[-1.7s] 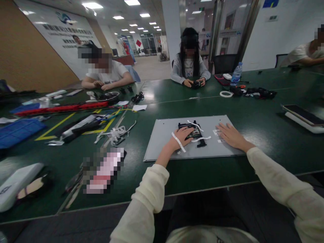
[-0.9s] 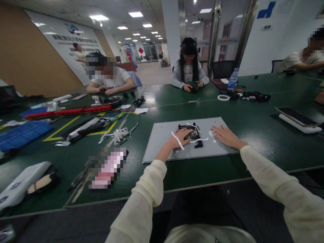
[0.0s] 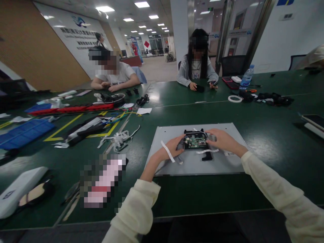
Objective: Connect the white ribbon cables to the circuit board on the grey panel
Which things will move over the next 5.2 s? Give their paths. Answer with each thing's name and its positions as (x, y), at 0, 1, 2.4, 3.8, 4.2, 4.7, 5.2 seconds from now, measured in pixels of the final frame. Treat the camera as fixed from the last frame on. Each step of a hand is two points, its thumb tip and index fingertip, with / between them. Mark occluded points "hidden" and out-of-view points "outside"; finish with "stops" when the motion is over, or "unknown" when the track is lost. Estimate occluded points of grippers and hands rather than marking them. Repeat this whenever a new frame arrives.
left hand: (183, 151)/(186, 135) (178, 150)/(183, 138) (178, 149)/(183, 139) (192, 130)/(195, 123) (193, 134)/(196, 129) (194, 136)/(198, 132) (194, 137)/(199, 133)
right hand: (208, 141)/(204, 133) (207, 139)/(205, 132) (205, 134)/(207, 135) (205, 132)/(203, 130) (205, 135)/(204, 133) (207, 135)/(205, 135) (208, 135)/(207, 134)

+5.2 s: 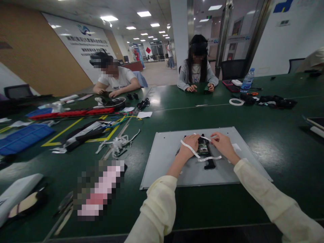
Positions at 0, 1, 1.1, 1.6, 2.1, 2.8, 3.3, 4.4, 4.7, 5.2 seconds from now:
left hand: (196, 141)/(201, 137) (197, 140)/(201, 136) (197, 140)/(200, 136) (197, 141)/(200, 135) (197, 141)/(200, 136) (194, 139)/(196, 131) (187, 151)/(184, 135) (204, 151)/(210, 149) (203, 152)/(209, 151) (208, 153)/(208, 157)
right hand: (211, 139)/(210, 138) (209, 143)/(209, 141) (209, 142)/(208, 141) (209, 142)/(208, 140) (208, 144)/(209, 143) (218, 146)/(216, 144) (221, 148)/(219, 140) (214, 155)/(214, 156) stops

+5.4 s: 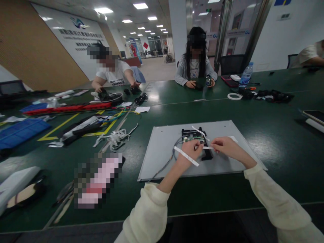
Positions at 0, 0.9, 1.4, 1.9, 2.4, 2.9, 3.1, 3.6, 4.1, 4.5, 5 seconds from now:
white ribbon strip: (186, 156) (186, 156) (186, 156) (186, 156) (186, 156) (186, 156) (166, 159) (181, 129) (172, 142) stops
left hand: (203, 144)/(201, 150) (202, 149)/(200, 151) (195, 149)/(192, 150) (174, 157)/(170, 152) (169, 153)/(167, 152) (179, 144)/(178, 143) (183, 146)/(184, 145) (177, 153)/(181, 143) (170, 153)/(176, 144) stops
right hand: (211, 145)/(211, 149) (213, 147)/(215, 148) (218, 146)/(220, 146) (219, 146)/(221, 146) (219, 146)/(220, 146) (202, 153)/(196, 143) (186, 169)/(175, 165) (189, 135)/(183, 133) (180, 147)/(176, 145) (179, 150)/(176, 150) (179, 152)/(176, 152)

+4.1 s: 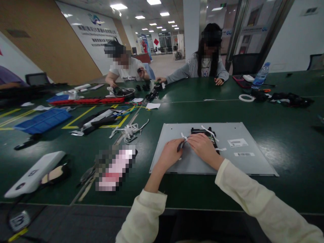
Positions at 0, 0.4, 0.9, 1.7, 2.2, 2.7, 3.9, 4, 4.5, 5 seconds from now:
grey metal panel: (208, 148) (208, 148) (208, 148) (208, 148) (208, 148) (208, 148) (259, 139) (264, 138) (280, 135) (283, 134)
white ribbon strip: (184, 138) (184, 137) (184, 138) (185, 142) (265, 116) stops
left hand: (181, 149)/(186, 141) (180, 148)/(185, 143) (181, 149)/(187, 142) (181, 146)/(185, 137) (181, 141)/(185, 135) (186, 145)/(184, 132) (181, 141)/(178, 128) (181, 142)/(182, 133) (185, 146)/(184, 149) (187, 147)/(185, 151)
right hand: (190, 144)/(187, 142) (189, 147)/(186, 146) (189, 148)/(186, 148) (185, 166)/(185, 155) (187, 170)/(187, 159) (188, 174)/(184, 161) (219, 128)/(221, 120) (224, 127)/(226, 120) (241, 121)/(245, 117) (247, 123)/(251, 118)

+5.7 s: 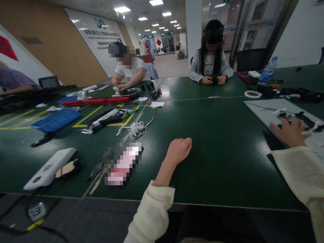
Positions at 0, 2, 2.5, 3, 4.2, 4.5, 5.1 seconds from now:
circuit board in black bracket: (300, 122) hidden hidden hidden (220, 125) stops
white ribbon strip: (279, 111) (279, 111) (279, 111) (279, 111) (198, 132) stops
left hand: (191, 142)/(189, 146) (201, 137)/(200, 138) (202, 138)/(201, 139) (197, 129)/(198, 129) (196, 123)/(198, 124) (196, 122)/(199, 123) (201, 131)/(200, 125)

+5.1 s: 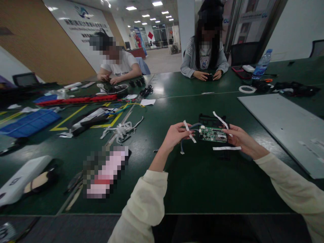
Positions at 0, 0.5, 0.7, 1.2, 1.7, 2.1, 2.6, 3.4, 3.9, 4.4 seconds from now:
grey metal panel: (293, 127) (293, 127) (293, 127) (293, 127) (293, 127) (293, 127) (295, 128) (264, 132) (239, 142) (221, 147)
circuit board in black bracket: (213, 134) (209, 139) (205, 146) (205, 145) (205, 145) (204, 145) (203, 144) (198, 135) stops
white ribbon strip: (189, 132) (187, 143) (187, 143) hidden hidden hidden hidden hidden hidden hidden
left hand: (193, 132)/(192, 126) (186, 123)/(186, 118) (190, 126)/(189, 122) (207, 155)/(204, 131) (205, 158)/(204, 129) (204, 156)/(203, 129) (204, 156)/(202, 129) (199, 147)/(195, 120) stops
right hand: (222, 131)/(220, 127) (219, 136)/(215, 131) (213, 141)/(209, 136) (212, 138)/(209, 137) (212, 139)/(208, 138) (250, 118)/(251, 114) (269, 121)/(274, 122) (237, 131)/(238, 124) (223, 149)/(218, 135) (219, 165)/(209, 151)

